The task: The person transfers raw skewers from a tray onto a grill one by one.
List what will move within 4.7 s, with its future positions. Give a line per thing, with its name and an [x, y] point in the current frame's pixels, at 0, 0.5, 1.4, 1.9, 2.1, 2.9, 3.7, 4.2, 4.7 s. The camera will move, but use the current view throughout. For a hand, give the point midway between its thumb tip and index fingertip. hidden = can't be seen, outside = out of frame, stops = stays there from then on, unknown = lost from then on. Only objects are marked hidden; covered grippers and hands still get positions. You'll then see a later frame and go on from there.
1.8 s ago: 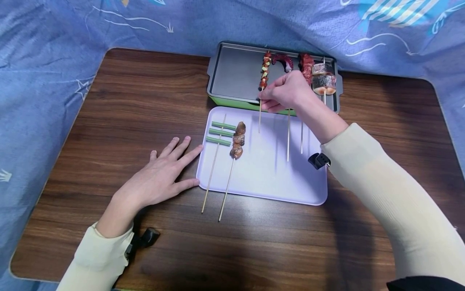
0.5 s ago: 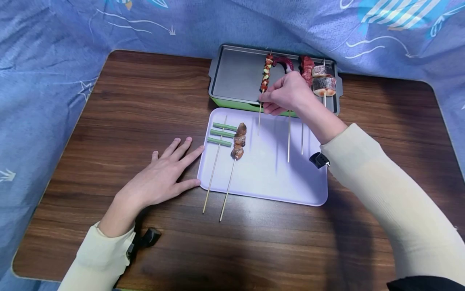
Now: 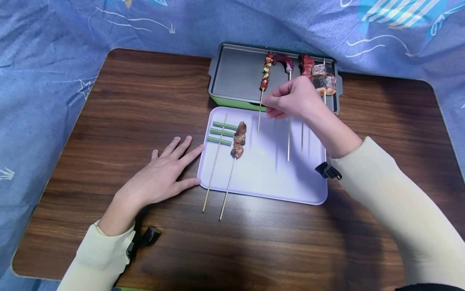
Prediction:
brown meat skewer: [239, 141] [239, 141] [239, 141] [239, 141] [239, 141] [240, 142] [243, 145] [231, 150] [232, 117]
right hand: [264, 102] [254, 158] [239, 182] [231, 179] [229, 179] [233, 180] [244, 187] [238, 196] [236, 171]

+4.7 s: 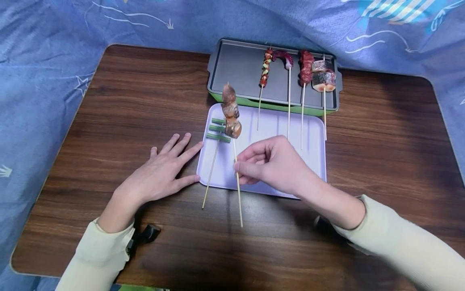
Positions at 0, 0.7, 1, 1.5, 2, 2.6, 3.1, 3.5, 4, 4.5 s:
brown meat skewer: [231, 113] [248, 67] [250, 60] [252, 58] [252, 60] stops
right hand: [235, 168] [243, 112] [244, 100] [245, 91] [246, 88] [245, 89] [246, 91] [247, 92] [248, 106] [248, 166]

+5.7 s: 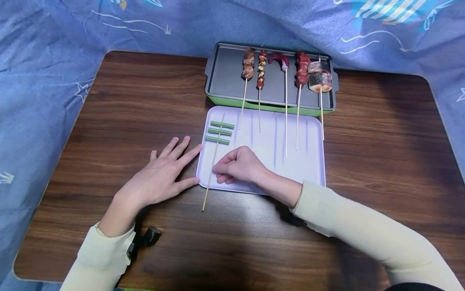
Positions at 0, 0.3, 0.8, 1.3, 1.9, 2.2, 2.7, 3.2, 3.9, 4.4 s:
green bean skewer: [219, 133] [219, 133] [220, 133] [221, 130] [210, 134] [213, 119] [225, 73] [232, 54] [229, 58] [228, 60]
right hand: [213, 171] [211, 170] [210, 169] [217, 170] [211, 183] [214, 171] [220, 125] [225, 99] [224, 89] [222, 88]

